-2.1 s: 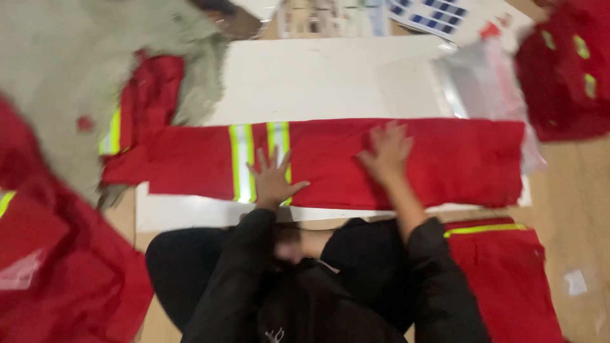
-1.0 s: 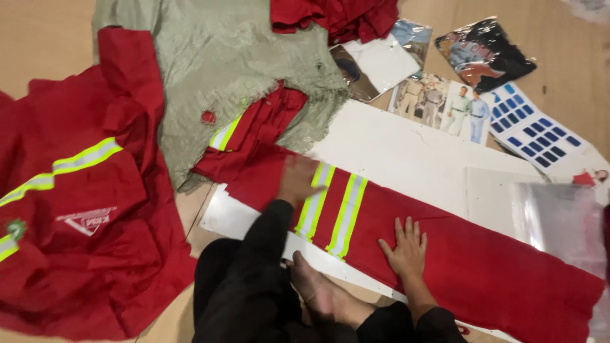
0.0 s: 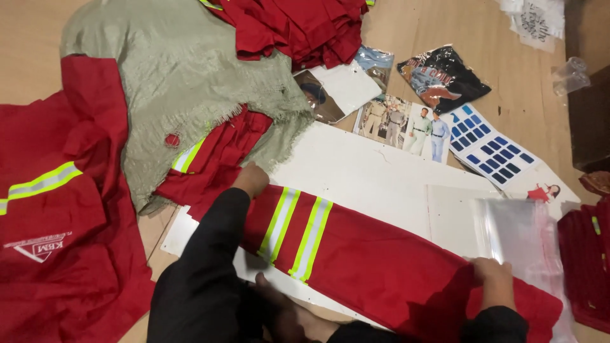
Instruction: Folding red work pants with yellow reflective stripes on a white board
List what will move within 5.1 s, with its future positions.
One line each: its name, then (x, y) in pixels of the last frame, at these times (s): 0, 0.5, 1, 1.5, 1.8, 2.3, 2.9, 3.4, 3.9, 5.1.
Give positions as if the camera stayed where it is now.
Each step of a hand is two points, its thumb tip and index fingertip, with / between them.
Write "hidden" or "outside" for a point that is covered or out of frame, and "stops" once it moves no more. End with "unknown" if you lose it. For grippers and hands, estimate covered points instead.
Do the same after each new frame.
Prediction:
red work pants with yellow reflective stripes: (381, 262) (392, 235) (355, 231) (354, 241) (350, 240) (356, 243) (356, 243) (352, 251) (412, 265) (402, 269)
left hand: (257, 184)/(255, 185) (231, 154)/(229, 158) (199, 197)/(203, 190) (196, 200)/(184, 204) (175, 201)/(168, 198) (201, 207)/(191, 208) (219, 220)/(224, 224) (193, 215)/(211, 207) (353, 224)/(356, 209) (308, 265)/(309, 232)
right hand: (470, 263)/(482, 273) (557, 276)/(542, 270) (465, 306)/(467, 300) (414, 276)/(426, 271) (326, 274)/(341, 250) (320, 286)/(332, 262) (310, 217)/(324, 204) (297, 224)/(318, 207) (301, 264)/(319, 253) (343, 253)/(348, 254)

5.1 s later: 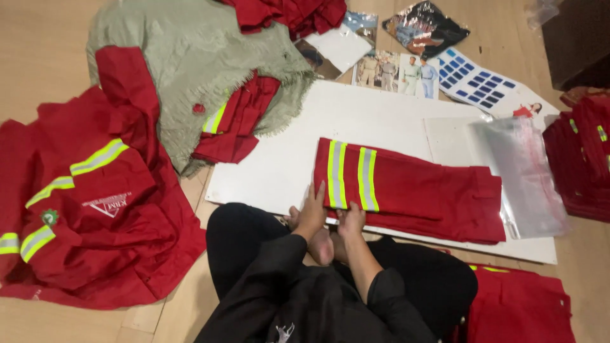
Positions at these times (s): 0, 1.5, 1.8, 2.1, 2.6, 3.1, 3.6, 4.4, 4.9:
red work pants with yellow reflective stripes: (408, 191) (375, 190) (370, 197) (375, 194) (374, 191) (362, 191) (357, 186) stops
left hand: (325, 206)/(323, 178) (302, 203)/(302, 185) (308, 200)/(303, 182) (321, 186)/(319, 174) (327, 169)/(318, 147) (316, 170)/(304, 151) (313, 163)/(303, 145) (294, 138)/(293, 139) (276, 145)/(278, 140)
right hand: (355, 195)/(359, 197) (358, 190)/(373, 179) (317, 196)/(328, 181) (379, 187)/(401, 181) (342, 180)/(356, 169) (378, 169)/(395, 159) (432, 192)/(454, 188) (422, 206)/(438, 213) (424, 209)/(439, 215)

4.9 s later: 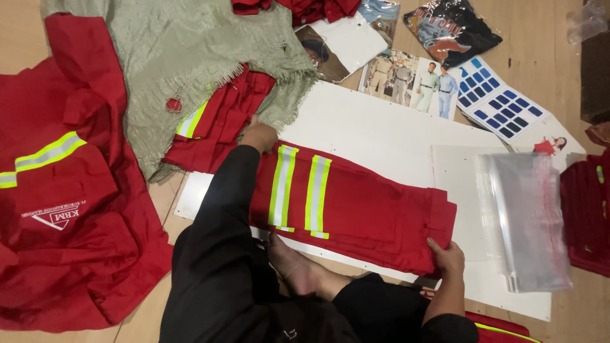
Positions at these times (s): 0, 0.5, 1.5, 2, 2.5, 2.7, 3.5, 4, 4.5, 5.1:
red work pants with yellow reflective stripes: (353, 208) (354, 204) (350, 210) (350, 212) (347, 210) (347, 211) (349, 205) (347, 205) (342, 191) (346, 188)
left hand: (265, 150)/(268, 143) (276, 150)/(275, 151) (279, 155)/(281, 148) (284, 161)/(280, 150) (294, 155)/(279, 152) (286, 152)/(273, 149) (258, 225)/(254, 194) (257, 223)/(252, 195) (245, 206)/(242, 186) (245, 194)/(243, 184)
right hand: (423, 239)/(438, 245) (424, 236)/(438, 242) (421, 238)/(437, 242) (384, 224)/(392, 234) (386, 230)/(399, 234) (383, 232)/(392, 244) (420, 228)/(426, 227) (441, 236)/(433, 237) (464, 244)/(482, 243) (381, 207)/(388, 211)

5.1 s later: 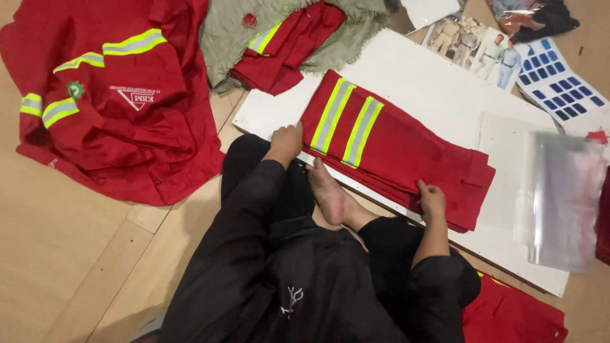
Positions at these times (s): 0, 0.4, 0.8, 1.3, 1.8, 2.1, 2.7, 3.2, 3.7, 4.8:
red work pants with yellow reflective stripes: (393, 152) (402, 149) (404, 147) (396, 152) (399, 149) (397, 149) (395, 152) (395, 148) (392, 153) (390, 162)
left hand: (297, 137)/(297, 128) (305, 140)/(313, 119) (316, 147)/(315, 117) (296, 123)/(298, 109) (295, 126)/(297, 108) (294, 126)/(294, 113) (291, 127)/(293, 125) (292, 124)/(293, 123) (292, 137)/(287, 122) (349, 138)/(344, 112)
right hand: (420, 180)/(424, 187) (447, 153)/(453, 156) (463, 128)/(467, 127) (430, 177)/(435, 177) (431, 152)/(439, 150) (420, 175)/(427, 178) (431, 155)/(438, 161) (363, 150)/(377, 137) (388, 161)/(411, 153) (470, 185)/(500, 186)

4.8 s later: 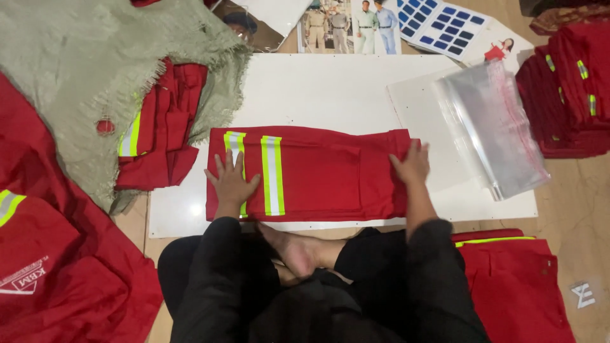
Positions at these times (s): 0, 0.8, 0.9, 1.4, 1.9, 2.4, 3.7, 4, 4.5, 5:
red work pants with yellow reflective stripes: (310, 173) (314, 169) (310, 163) (250, 161) (258, 158) (276, 165) (310, 164) stops
left hand: (259, 175)/(241, 153) (333, 154)/(311, 131) (333, 185)/(306, 154) (298, 187)/(294, 188) (293, 189)/(297, 192) (298, 195)/(299, 203) (279, 182)/(270, 181) (304, 196)/(302, 176) (303, 182)/(298, 166) (302, 175)/(302, 157)
right hand: (389, 154)/(413, 140) (416, 171)/(417, 151) (405, 159)/(407, 136) (242, 151)/(242, 122) (303, 129)/(316, 117) (315, 142)/(325, 137) (350, 174)/(360, 165) (305, 201)/(303, 182) (313, 170)/(321, 158) (297, 160)/(300, 140)

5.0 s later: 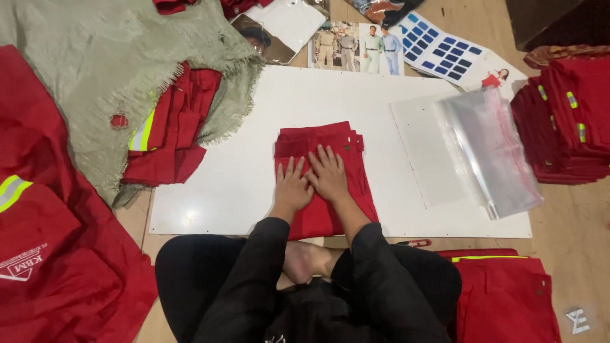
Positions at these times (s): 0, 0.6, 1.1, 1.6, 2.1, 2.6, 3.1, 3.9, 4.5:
red work pants with yellow reflective stripes: (323, 179) (321, 182) (337, 153) (316, 162) (314, 167) (316, 165) (303, 169) (301, 174) (301, 178)
left hand: (312, 188)/(312, 171) (295, 154)/(280, 140) (296, 136)/(290, 126) (268, 175)/(269, 175) (281, 188)/(274, 179) (272, 182)/(273, 177) (261, 179)/(256, 173) (259, 180)/(256, 174) (270, 170)/(262, 152)
right hand: (308, 173)/(312, 153) (342, 152)/(371, 140) (369, 155)/(381, 141) (305, 219)/(307, 210) (306, 199)/(301, 182) (292, 220)/(285, 202) (358, 190)/(369, 176) (357, 204)/(358, 176) (333, 178)/(341, 163)

